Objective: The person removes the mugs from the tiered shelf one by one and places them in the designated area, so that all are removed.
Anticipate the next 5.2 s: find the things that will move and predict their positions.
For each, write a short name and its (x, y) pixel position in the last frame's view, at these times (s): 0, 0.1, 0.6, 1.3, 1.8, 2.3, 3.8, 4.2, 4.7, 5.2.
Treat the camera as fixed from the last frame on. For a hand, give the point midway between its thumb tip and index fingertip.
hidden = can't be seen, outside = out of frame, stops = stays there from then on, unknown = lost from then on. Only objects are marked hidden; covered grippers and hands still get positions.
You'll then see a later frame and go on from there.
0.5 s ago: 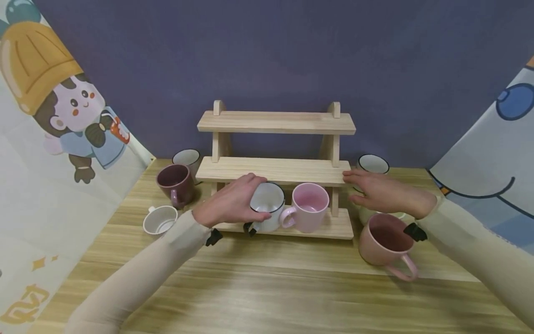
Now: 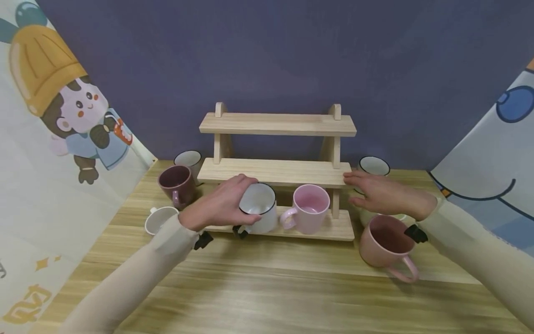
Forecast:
white enamel mug with black rim and handle: (258, 208) (253, 208) (234, 214) (210, 242) (205, 248) (206, 247) (210, 254) stops
left hand: (260, 202) (256, 203) (236, 207) (210, 238) (206, 246) (205, 245) (260, 211) (289, 203) (311, 204) (320, 203)

